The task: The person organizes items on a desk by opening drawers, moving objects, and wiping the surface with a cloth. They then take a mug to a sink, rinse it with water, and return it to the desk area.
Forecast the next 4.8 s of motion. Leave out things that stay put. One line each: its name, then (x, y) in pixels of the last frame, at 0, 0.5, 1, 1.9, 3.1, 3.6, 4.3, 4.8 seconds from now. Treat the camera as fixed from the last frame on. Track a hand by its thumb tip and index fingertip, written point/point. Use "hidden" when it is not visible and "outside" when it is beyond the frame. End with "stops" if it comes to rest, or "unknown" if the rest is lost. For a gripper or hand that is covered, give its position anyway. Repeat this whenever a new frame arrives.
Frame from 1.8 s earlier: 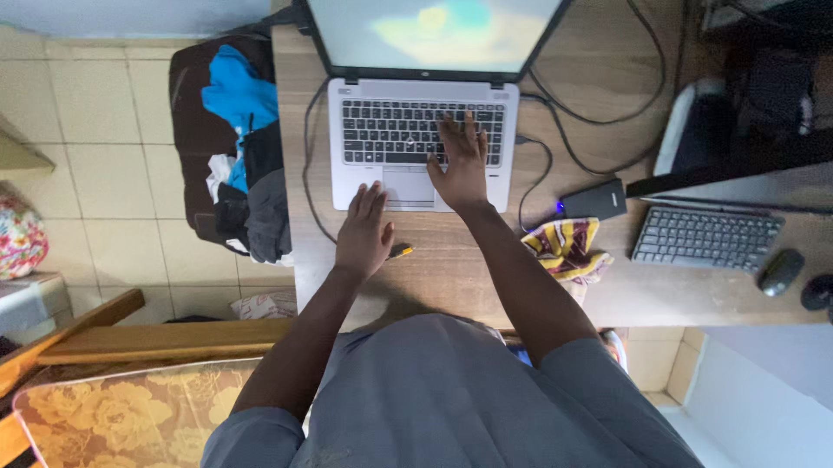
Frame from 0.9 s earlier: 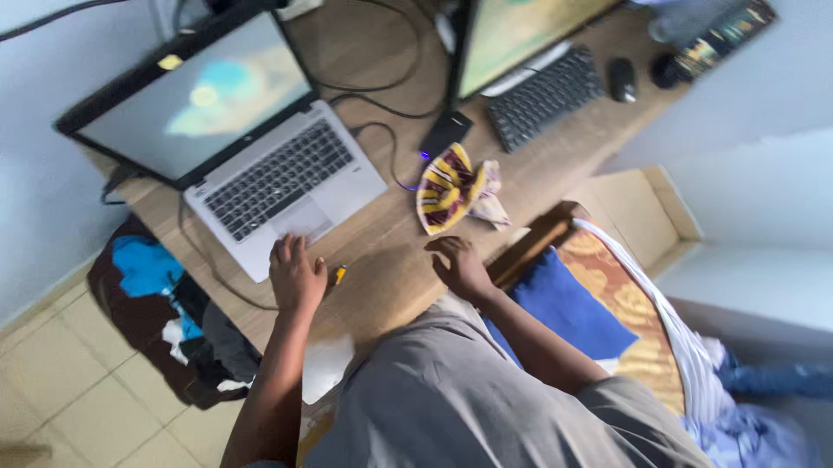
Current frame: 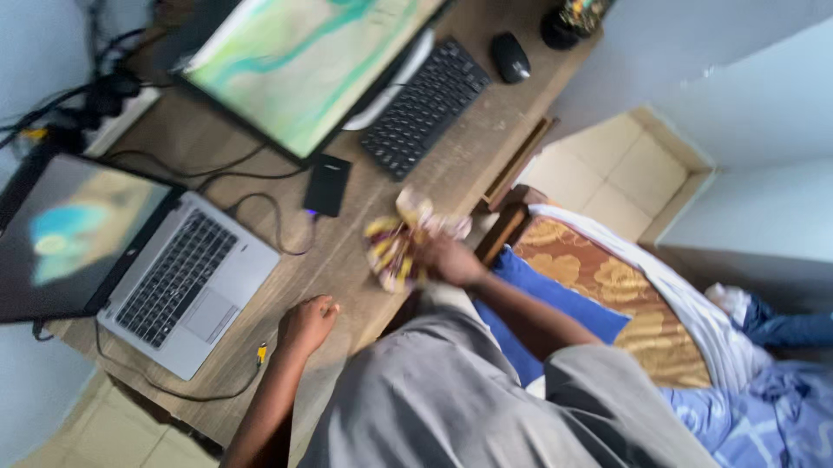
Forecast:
yellow and maroon patterned cloth: (409, 241) (469, 194) (512, 203) (433, 146) stops
wooden drawer with light bulb and blue case: hidden hidden (559, 113) (541, 138) (552, 162) (572, 146) stops
small white container with yellow top: hidden hidden hidden hidden (529, 155) (529, 155) (504, 158) hidden
left hand: (337, 306)/(329, 298) (449, 188)/(449, 185) (518, 214)/(525, 175) (505, 181)/(519, 135) (498, 179)/(518, 131) (499, 175)/(519, 132) (487, 168)/(521, 134) (491, 170)/(523, 133)
right hand: (429, 261)/(410, 251) (468, 229)/(459, 213) (499, 227)/(494, 217) (557, 157)/(543, 165) (570, 183)/(592, 172) (538, 175)/(558, 140) (502, 161)/(519, 139) (495, 164)/(506, 140)

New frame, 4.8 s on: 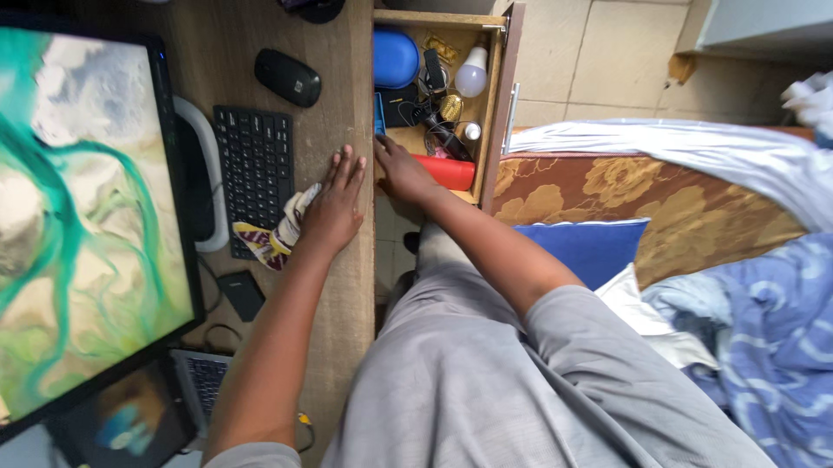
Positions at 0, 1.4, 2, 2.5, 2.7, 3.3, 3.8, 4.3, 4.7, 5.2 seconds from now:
thin wire-frame eyeglasses: (441, 140) (455, 162) (323, 254) (344, 225) (342, 229) (347, 272) (353, 274) (379, 258) (375, 255) (394, 209)
black and gold hair clipper: (446, 137) (446, 137) (444, 135) (440, 120) (447, 133) (386, 254) (356, 289) (382, 267) (388, 251) (425, 141)
left hand: (360, 215)/(364, 157) (394, 247)/(368, 179) (298, 243)/(304, 230) (322, 218)/(335, 206) (320, 225)/(332, 214) (313, 281)/(328, 263) (329, 293)/(344, 285) (356, 259)/(370, 260) (361, 238)/(375, 242) (386, 208)/(390, 196)
right hand: (378, 179)/(373, 145) (439, 160)/(441, 159) (449, 163)/(453, 148) (438, 141)/(451, 118) (444, 134)/(443, 135) (384, 262)/(374, 259) (359, 316)/(356, 288) (375, 295)/(371, 256) (384, 274)/(382, 235) (443, 143)/(434, 130)

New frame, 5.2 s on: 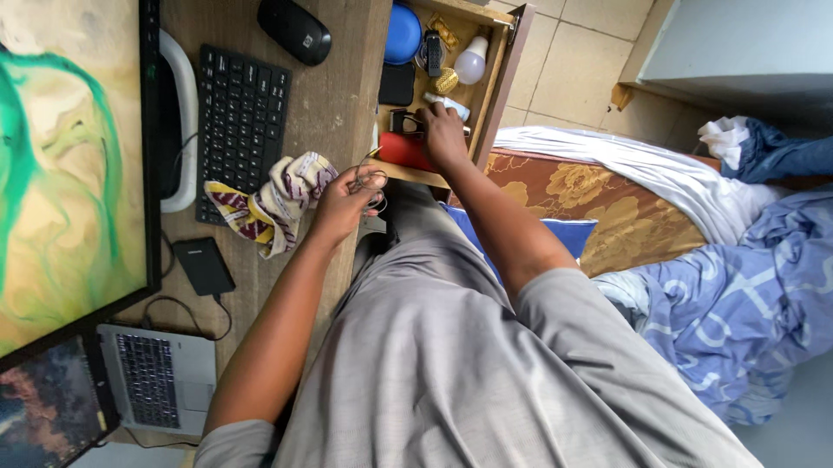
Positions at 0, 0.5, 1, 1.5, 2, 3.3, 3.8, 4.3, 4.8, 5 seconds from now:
yellow and maroon patterned cloth: (273, 200) (273, 200) (260, 206) (294, 189) (388, 208) (353, 196) (348, 192) (352, 195) (361, 225) (348, 258)
thin wire-frame eyeglasses: (372, 189) (387, 157) (439, 97) (458, 118) stops
black and gold hair clipper: (410, 124) (449, 136) stops
dark gray iPhone: (397, 85) (397, 85) (397, 85) (397, 85) (397, 85) (397, 85) (421, 87) (419, 102) (442, 157) (373, 217)
left hand: (377, 184)/(378, 173) (389, 153)/(386, 123) (341, 191)/(326, 153) (305, 203)/(294, 193) (365, 261)/(355, 224) (348, 179)/(354, 168) (364, 167)/(350, 147) (364, 167)/(350, 150) (352, 175)/(353, 197) (317, 223)/(339, 221)
right hand: (429, 128)/(422, 114) (405, 164)/(397, 138) (437, 126)/(439, 91) (392, 219)/(386, 201) (394, 214)/(384, 205) (502, 151)/(527, 127) (415, 97)/(440, 76) (429, 96)/(431, 99) (473, 174)/(467, 173) (410, 199)/(402, 194)

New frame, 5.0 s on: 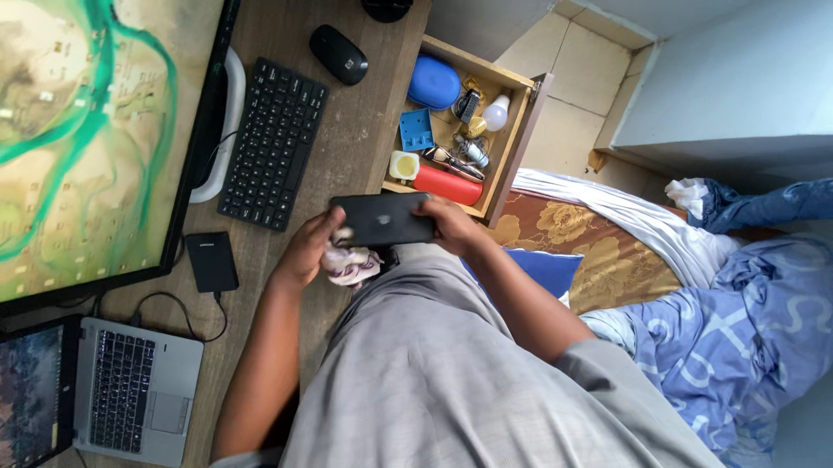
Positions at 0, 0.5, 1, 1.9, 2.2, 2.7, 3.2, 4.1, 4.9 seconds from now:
yellow and maroon patterned cloth: (351, 263) (342, 255) (291, 218) (230, 277) (258, 189) (296, 250) (358, 220) (441, 140) (330, 159)
dark gray iPhone: (383, 218) (304, 194) (310, 229) (259, 227) (289, 273) (246, 238) (345, 265) (422, 115) (429, 122)
left hand: (334, 215)/(352, 218) (286, 232)/(285, 212) (270, 249)/(300, 216) (221, 265)/(256, 216) (297, 279)/(315, 244) (283, 261)/(293, 238) (328, 295)/(339, 261) (377, 208)/(373, 169) (341, 189)/(343, 146)
right hand: (417, 206)/(409, 203) (342, 254)/(339, 221) (322, 264)/(298, 243) (270, 295)/(248, 257) (279, 176)/(291, 135) (289, 247)/(292, 234) (349, 216)/(357, 191) (443, 119)/(447, 116) (402, 149)/(395, 142)

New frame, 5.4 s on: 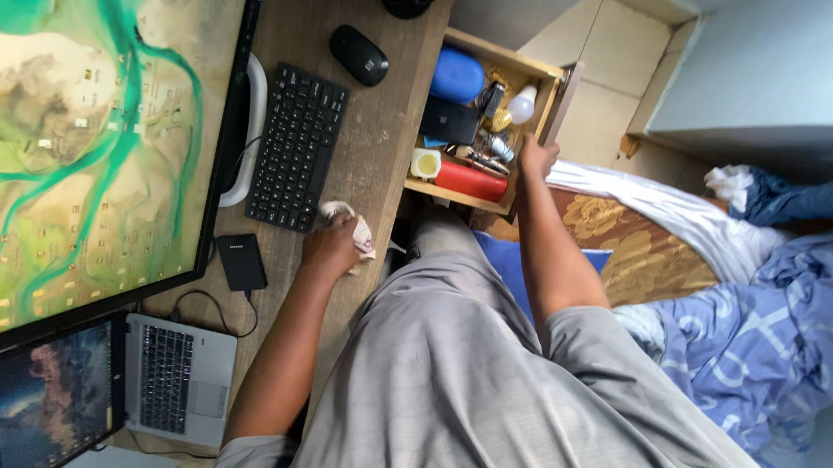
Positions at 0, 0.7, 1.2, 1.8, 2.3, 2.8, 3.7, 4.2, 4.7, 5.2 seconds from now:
yellow and maroon patterned cloth: (348, 229) (354, 268) stops
wooden drawer with books and maroon case: hidden hidden (417, 106) (444, 107) (454, 99) stops
slim black flashlight: hidden hidden hidden (437, 125) (437, 125) (421, 131) (415, 126) hidden hidden hidden
left hand: (354, 254)/(356, 220) (422, 146)/(417, 95) stops
right hand: (528, 127)/(554, 141) (455, 131)/(447, 132) (415, 130)/(418, 128) (446, 147)/(472, 125) (458, 145)/(467, 128) (421, 147)/(424, 128) (403, 141)/(414, 129) (427, 134)/(451, 128) (431, 124)/(439, 121) (409, 197)/(411, 186)

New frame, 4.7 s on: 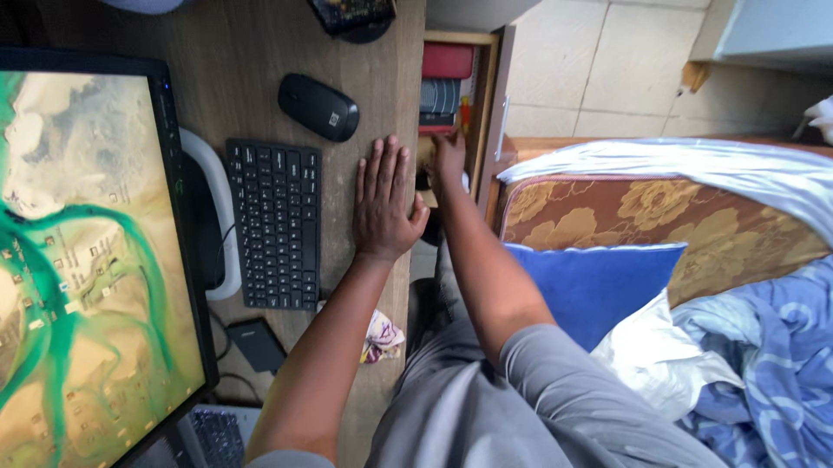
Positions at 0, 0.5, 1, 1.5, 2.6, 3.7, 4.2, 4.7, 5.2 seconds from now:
yellow and maroon patterned cloth: (380, 337) (380, 337) (380, 337) (380, 337) (380, 337) (380, 337) (380, 337) (344, 330) (369, 225)
wooden drawer with books and maroon case: (459, 120) (459, 120) (459, 120) (459, 120) (439, 121) hidden hidden hidden hidden
left hand: (417, 198)/(402, 146) (416, 200)/(401, 149) (415, 201)/(401, 150) (420, 196)/(407, 145) (426, 197)/(411, 145) (403, 229)/(387, 189) (405, 233)/(387, 192) (320, 363)/(304, 356) (303, 371)/(265, 373)
right hand: (435, 131)/(445, 122) (425, 226)/(425, 212) (453, 190)/(453, 184) (446, 197)/(441, 188) (435, 118)/(472, 121) (432, 123)/(435, 126) (409, 142)/(403, 147) (369, 376)/(341, 352) (414, 267)/(369, 265)

